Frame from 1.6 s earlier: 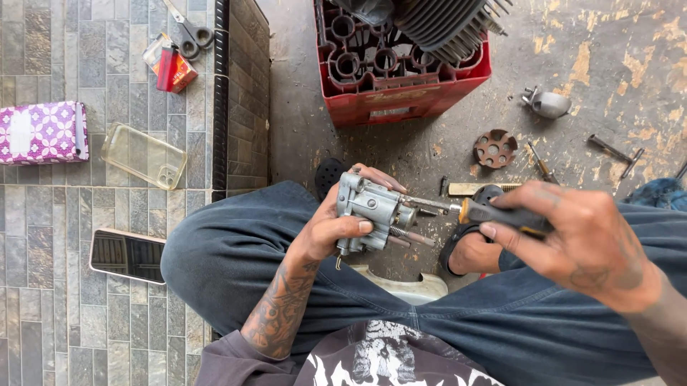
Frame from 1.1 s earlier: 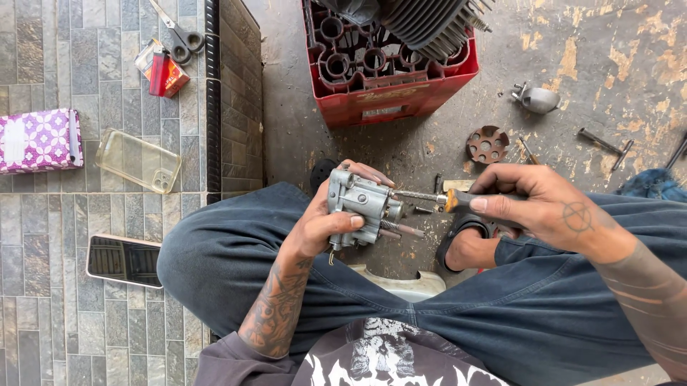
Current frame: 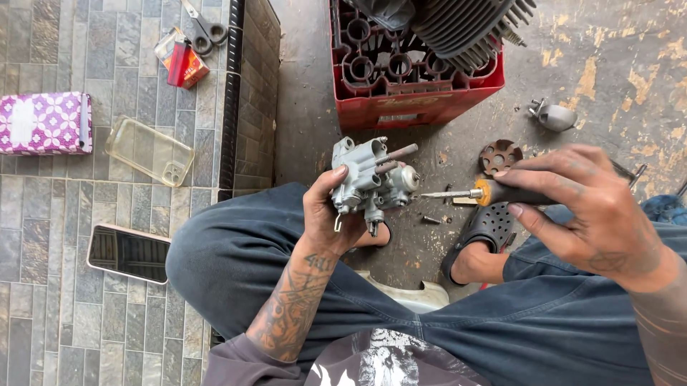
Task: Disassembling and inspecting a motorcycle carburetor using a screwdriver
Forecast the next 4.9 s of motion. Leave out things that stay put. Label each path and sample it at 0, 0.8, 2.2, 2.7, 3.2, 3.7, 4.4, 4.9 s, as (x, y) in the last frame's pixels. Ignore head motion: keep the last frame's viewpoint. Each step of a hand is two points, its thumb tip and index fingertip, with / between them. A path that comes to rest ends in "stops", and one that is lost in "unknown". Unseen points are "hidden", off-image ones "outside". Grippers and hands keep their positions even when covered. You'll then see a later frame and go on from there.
silver metal carburetor: (370, 182) (382, 186) stops
gray and orange screwdriver: (502, 192) (507, 191) (516, 200) (514, 195) (517, 199) (515, 195) (514, 197) (515, 188)
left hand: (345, 169)/(384, 150) (359, 175)/(390, 162) (368, 179)/(387, 170) (370, 181)/(390, 166) (369, 179)/(386, 167) (370, 180)/(394, 163) (367, 178)/(388, 163) (367, 176)/(386, 165)
right hand: (511, 206)/(501, 175) (524, 191)/(502, 179) (540, 200)/(538, 175) (551, 182)/(552, 163) (564, 185)/(551, 165) (556, 178)/(541, 165) (555, 180)/(554, 148) (574, 176)/(549, 137)

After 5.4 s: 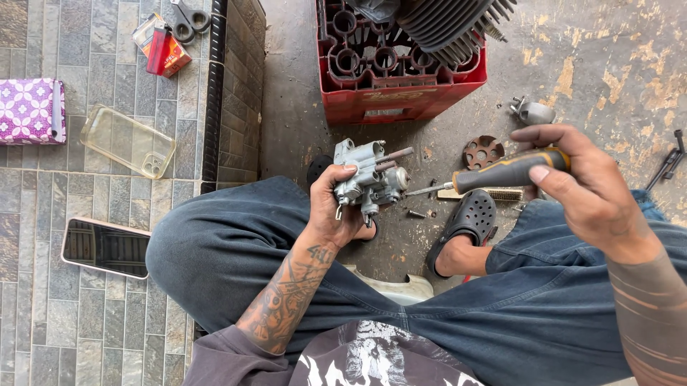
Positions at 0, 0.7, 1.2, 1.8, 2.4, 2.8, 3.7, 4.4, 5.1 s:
gray and orange screwdriver: (493, 177) (493, 176) (489, 177) (488, 186) (489, 181) (485, 183) (479, 184) stops
left hand: (352, 168)/(369, 157) (353, 168)/(371, 155) (350, 166)/(369, 157) (349, 166)/(370, 157) (350, 167)/(367, 155) (349, 166)/(366, 159) (342, 164)/(355, 157) (342, 165)/(352, 160) (349, 166)/(355, 168)
right hand: (538, 170)/(517, 137) (533, 167)/(532, 127) (524, 166)/(515, 140) (528, 171)/(514, 137) (525, 191)/(523, 130) (513, 193)/(509, 145) (519, 197)/(523, 153) (521, 178)/(529, 146) (523, 181)/(520, 139)

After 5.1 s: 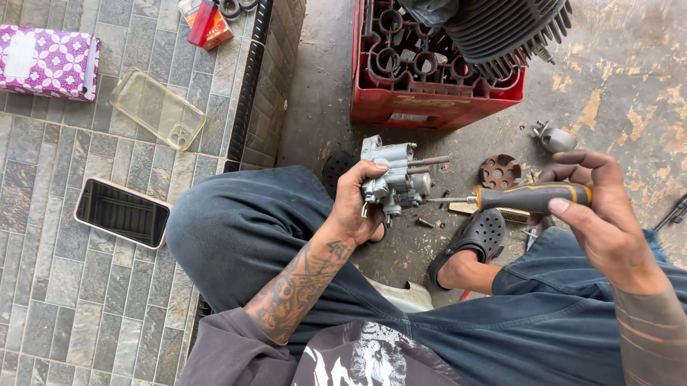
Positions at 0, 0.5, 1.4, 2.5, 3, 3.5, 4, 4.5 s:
silver metal carburetor: (393, 177) (388, 174) (396, 181) (403, 191) (404, 193) (404, 191) (396, 173) (402, 191)
gray and orange screwdriver: (511, 198) (507, 200) (507, 215) (479, 245) (481, 247) (478, 242) (548, 204) (512, 193)
left hand: (381, 165)/(386, 167) (376, 163)/(378, 167) (389, 168)/(389, 171) (397, 182)/(396, 182) (399, 184)/(400, 182) (401, 183)/(403, 175) (376, 155)/(405, 151) (393, 171)/(408, 181)
right hand: (559, 204)/(561, 162) (538, 215)/(538, 186) (524, 237)/(524, 199) (491, 263)/(477, 236) (489, 264)/(477, 236) (486, 255)/(474, 232) (554, 216)/(557, 190) (526, 203)/(518, 190)

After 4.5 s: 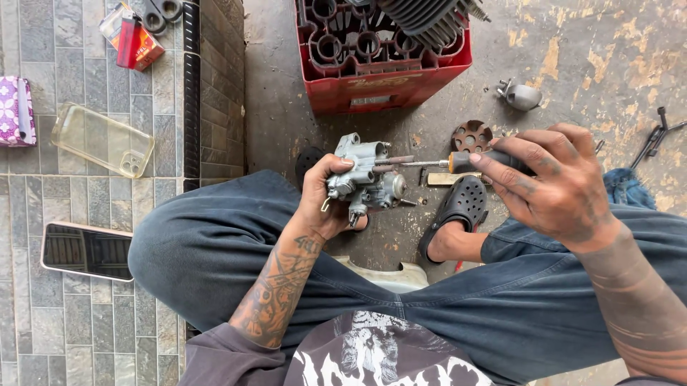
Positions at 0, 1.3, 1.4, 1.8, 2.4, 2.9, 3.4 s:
silver metal carburetor: (365, 178) (368, 186) (371, 189) (374, 194) (378, 194) (339, 148) (332, 155)
gray and orange screwdriver: (468, 162) (460, 179) (462, 182) (458, 191) (456, 186) (460, 167) (406, 170)
left hand: (351, 160)/(370, 167) (354, 173)/(375, 173) (357, 178)/(375, 177) (364, 181)/(380, 179) (367, 184)/(379, 184) (318, 140)/(331, 123) (308, 147)/(328, 132)
right hand: (483, 169)/(472, 158) (482, 185)/(461, 178) (484, 196)/(465, 182) (467, 203)/(460, 192) (467, 193)/(456, 187) (462, 174)/(462, 162) (412, 182)/(413, 172)

